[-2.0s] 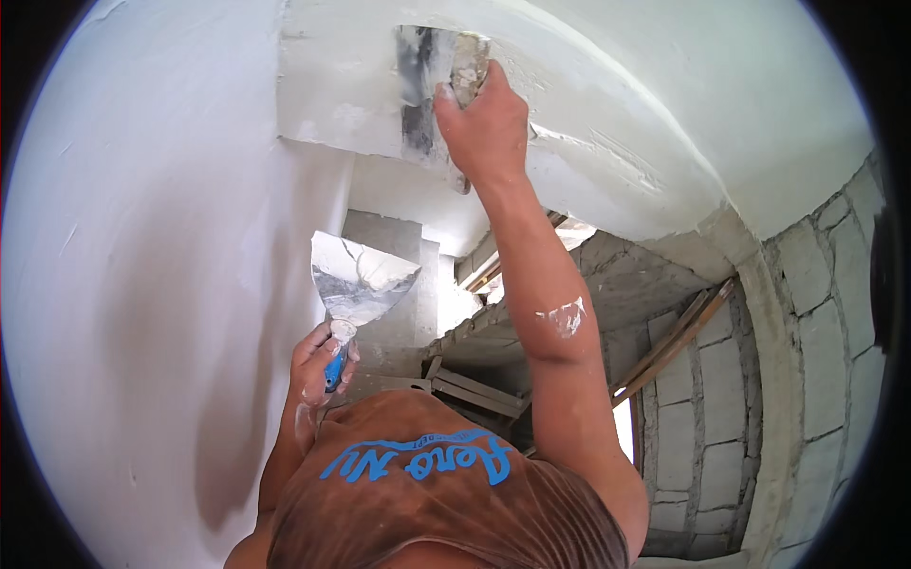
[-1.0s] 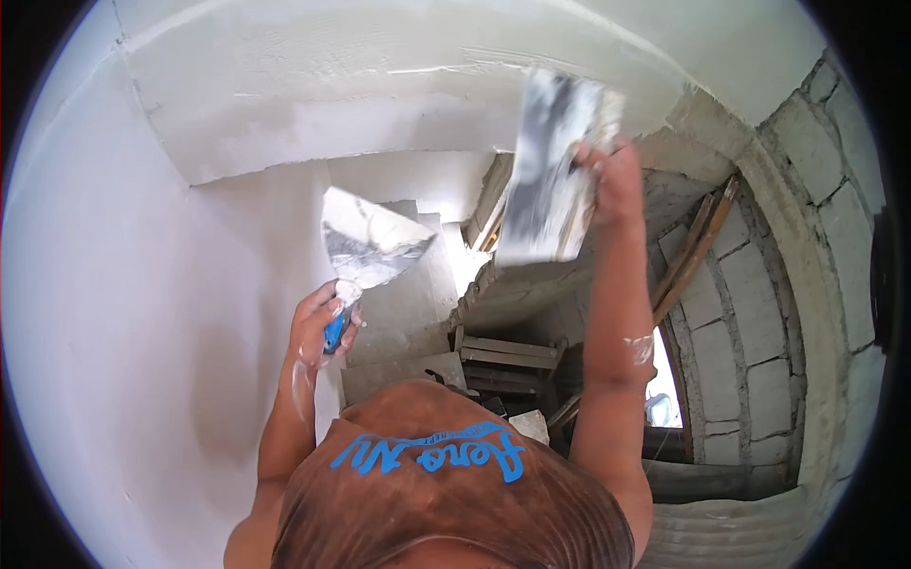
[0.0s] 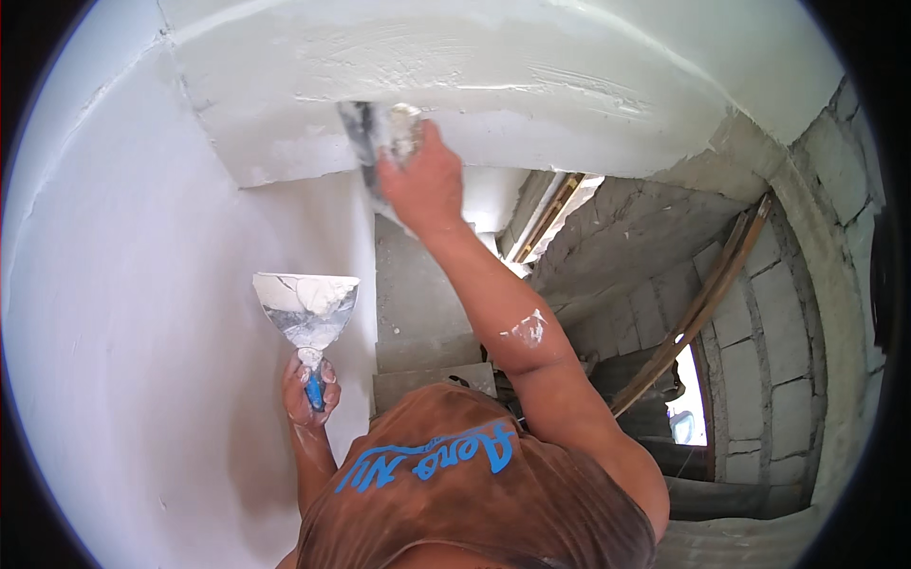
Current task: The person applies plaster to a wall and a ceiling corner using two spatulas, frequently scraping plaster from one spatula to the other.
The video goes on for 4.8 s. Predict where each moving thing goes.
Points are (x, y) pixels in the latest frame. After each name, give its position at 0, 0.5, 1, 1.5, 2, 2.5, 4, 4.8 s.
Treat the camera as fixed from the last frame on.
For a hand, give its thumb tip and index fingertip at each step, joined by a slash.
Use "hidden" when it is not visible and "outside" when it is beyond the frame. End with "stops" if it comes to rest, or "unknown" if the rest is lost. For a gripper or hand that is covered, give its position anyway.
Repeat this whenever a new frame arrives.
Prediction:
blue-handled putty knife: (307, 321) (332, 304) (367, 321) (389, 333) (371, 325) (375, 347) (391, 300) (387, 329)
rectangular metal plastering spatula: (382, 149) (617, 172) (466, 333) (456, 337) (670, 199) (662, 101) (539, 337) (480, 337)
left hand: (301, 367)/(315, 352) (309, 351)/(328, 338) (328, 353)/(346, 352) (356, 367)/(355, 338) (357, 357)/(358, 334) (357, 375)/(358, 354) (353, 347)/(373, 337) (355, 367)/(374, 365)
right hand: (383, 154)/(416, 130) (631, 164)/(667, 165) (473, 317)/(462, 267) (483, 325)/(463, 311) (681, 205)/(690, 195) (645, 129)/(657, 116) (549, 338)/(557, 320) (497, 320)/(482, 319)

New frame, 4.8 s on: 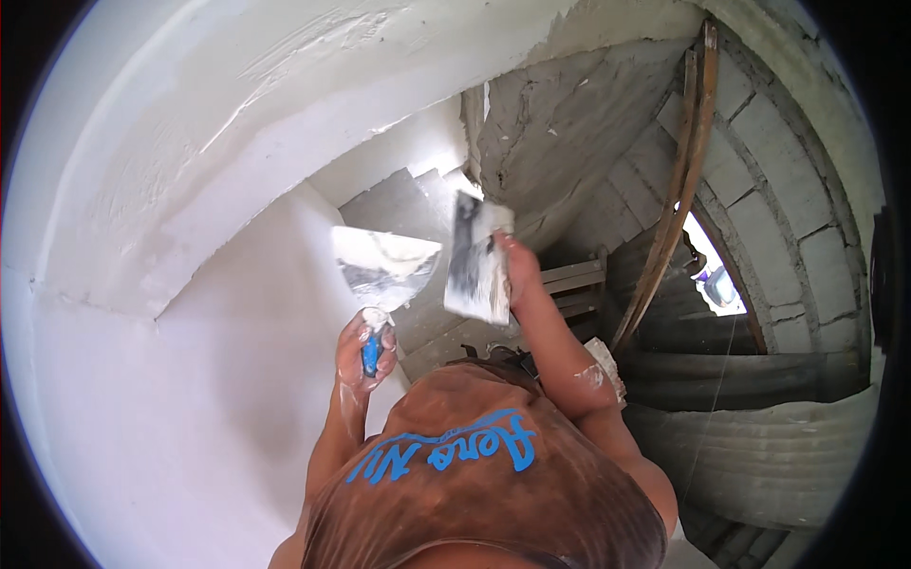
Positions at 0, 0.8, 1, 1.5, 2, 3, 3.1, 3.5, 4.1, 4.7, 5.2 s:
blue-handled putty knife: (382, 279) (400, 292) (388, 268) (408, 279) (389, 303) (381, 284) (376, 296) (382, 298) (374, 301) (364, 285) (361, 287)
rectangular metal plastering spatula: (480, 259) (600, 53) (536, 131) (440, 284) (590, 1) outside outside (522, 105) (485, 104) (368, 78) (327, 139)
left hand: (364, 326)/(382, 319) (385, 332)/(379, 308) (376, 317)/(358, 295) (392, 311)/(383, 292) (389, 342)/(376, 330) (389, 325)/(374, 314) (383, 338)/(369, 329) (391, 338)/(377, 331) (387, 340)/(372, 336) (381, 326)/(366, 323) (379, 328)/(364, 324)
right hand: (489, 236)/(476, 242) (599, 75)/(607, 62) (549, 107)/(548, 100) (460, 261)/(449, 258) (596, 16)/(603, 5) outside outside (537, 122)/(507, 93) (505, 141)/(459, 107) (403, 115)/(326, 96) (346, 172)/(278, 159)

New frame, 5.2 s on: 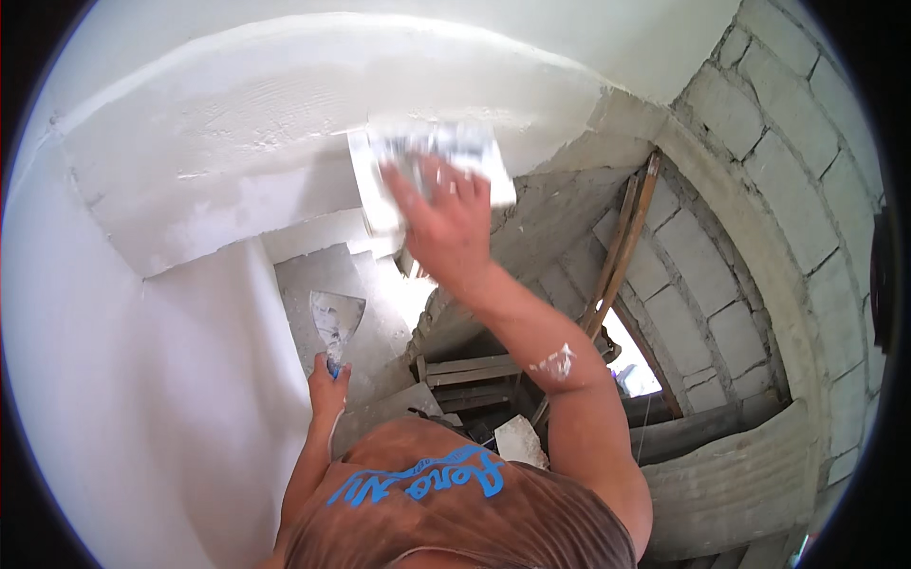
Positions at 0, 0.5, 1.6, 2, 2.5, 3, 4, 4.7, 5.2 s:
blue-handled putty knife: (336, 324) (333, 324) (341, 131) (330, 221) (266, 219) (182, 156) (238, 306) (263, 344) (325, 357)
rectangular metal plastering spatula: (430, 171) (385, 271) (446, 342) (485, 353) (475, 364) (477, 355) (490, 369) (453, 353) (310, 270)
left hand: (347, 367)/(331, 361) (347, 365)/(340, 369) (362, 221)/(333, 175) (357, 284)/(327, 253) (300, 280)/(270, 249) (223, 235)/(189, 203) (271, 340)/(242, 322) (292, 384)/(270, 370) (343, 392)/(331, 377)
right hand: (424, 201)/(391, 167) (399, 295)/(369, 266) (459, 347)/(454, 334) (485, 350)/(480, 342) (476, 360)/(471, 352) (477, 354)/(472, 345) (486, 362)/(483, 354) (455, 347)/(451, 335) (376, 263)/(309, 248)

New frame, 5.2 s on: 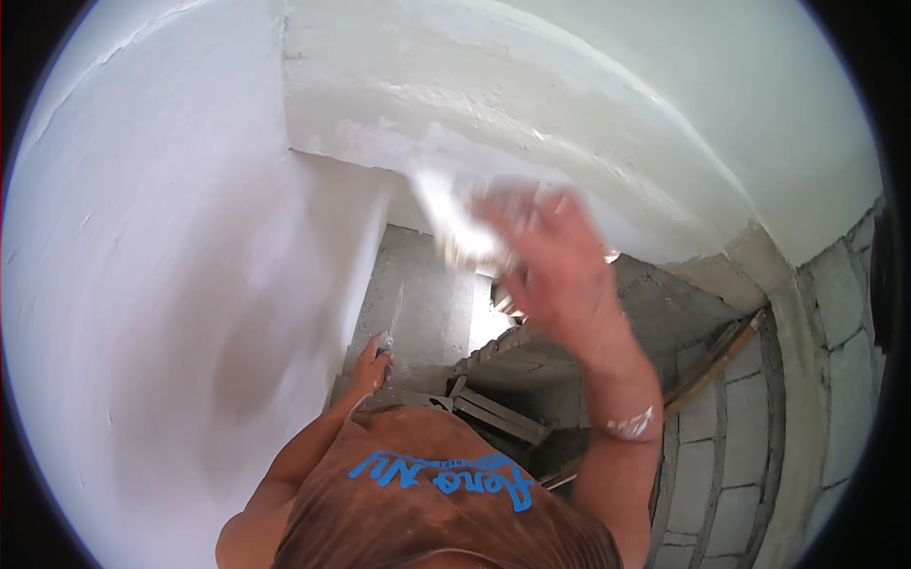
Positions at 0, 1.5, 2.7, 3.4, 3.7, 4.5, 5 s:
blue-handled putty knife: (394, 316) (381, 326) (402, 298) (402, 304) (392, 306) (413, 318) (470, 317)
rectangular metal plastering spatula: (463, 220) (421, 79) (536, 92) (514, 103) (492, 212) (675, 171) (605, 319)
left hand: (389, 354)/(387, 336) (381, 341)/(382, 321) (365, 329)/(381, 319) (369, 331)/(383, 325) (363, 333)/(376, 326) (376, 339)/(390, 335) (429, 327)/(440, 328)
right hand: (516, 252)/(478, 200) (396, 99)/(391, 69) (562, 121)/(546, 73) (495, 129)/(482, 83) (506, 233)/(485, 196) (678, 196)/(672, 150) (585, 346)/(602, 313)

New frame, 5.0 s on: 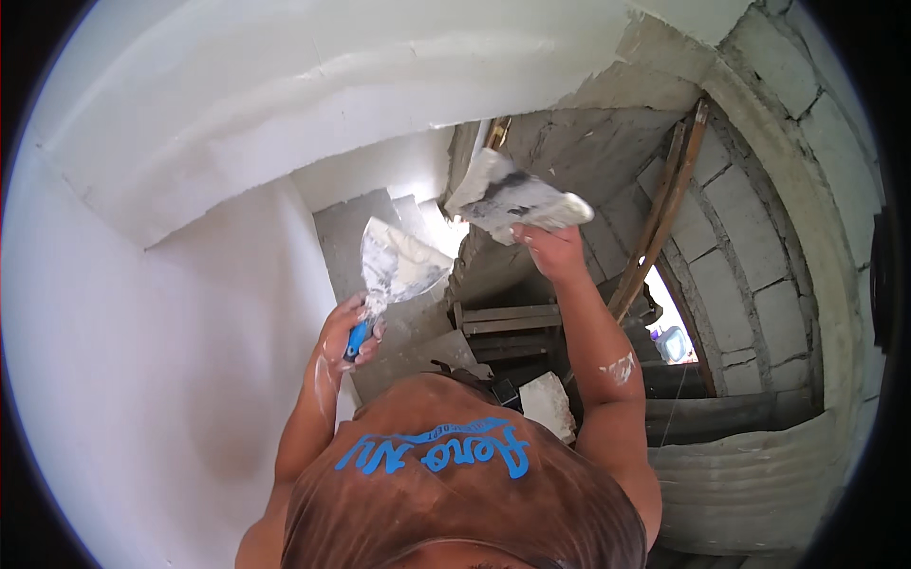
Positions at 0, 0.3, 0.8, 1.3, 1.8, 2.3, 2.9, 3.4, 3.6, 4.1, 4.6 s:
blue-handled putty knife: (394, 272) (432, 266) (426, 271) (415, 285) (400, 283) (402, 284) (396, 289) (414, 242) (419, 242) (396, 267) (380, 286)
rectangular metal plastering spatula: (515, 199) (521, 237) (493, 274) (579, 30) (589, 86) (552, 140) (532, 123) (532, 214) (512, 243) (536, 153) (504, 169)
left hand: (364, 306)/(376, 298) (397, 298)/(411, 292) (389, 306)/(407, 298) (380, 322)/(389, 318) (367, 319)/(379, 308) (368, 315)/(380, 305) (367, 322)/(376, 314) (379, 275)/(393, 268) (386, 277)/(401, 271) (359, 314)/(376, 299) (353, 326)/(365, 318)
right hand: (512, 237)/(509, 195) (521, 263)/(519, 221) (505, 291)/(492, 265) (597, 58)/(587, 20) (596, 117)/(588, 75) (558, 166)/(546, 130) (525, 149)/(515, 113) (529, 241)/(526, 204) (505, 256)/(497, 232) (544, 172)/(542, 134) (514, 195)/(493, 159)

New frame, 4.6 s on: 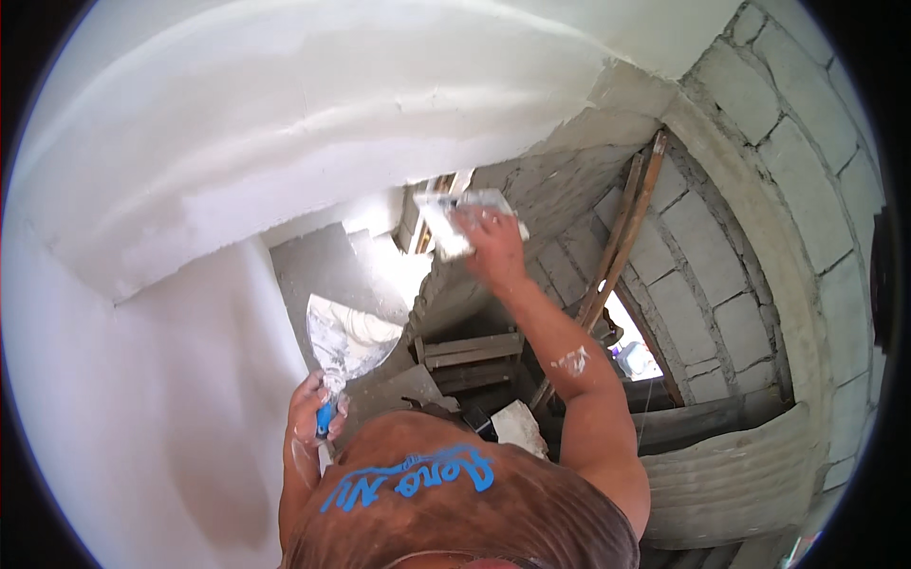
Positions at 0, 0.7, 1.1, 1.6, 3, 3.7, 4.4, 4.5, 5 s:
blue-handled putty knife: (346, 347) (342, 346) (343, 341) (361, 333) (341, 344) (342, 342) (333, 348) (332, 346) (346, 346)
rectangular metal plastering spatula: (463, 222) (500, 177) (541, 102) (520, 62) (561, 67) (511, 168) (504, 22) (491, 30) (442, 203)
left hand: (324, 389)/(335, 379) (323, 387)/(332, 376) (322, 384)/(329, 370) (336, 377)/(347, 363) (323, 386)/(328, 373) (325, 385)/(331, 372) (317, 391)/(322, 378) (316, 389)/(321, 375) (326, 389)/(333, 376)
right hand: (473, 247)/(451, 213) (510, 197)/(491, 160) (540, 129)/(528, 88) (524, 92)/(508, 44) (581, 98)/(566, 53) (537, 195)/(517, 159) (554, 52)/(517, 12) (535, 64)/(500, 19) (476, 228)/(448, 191)

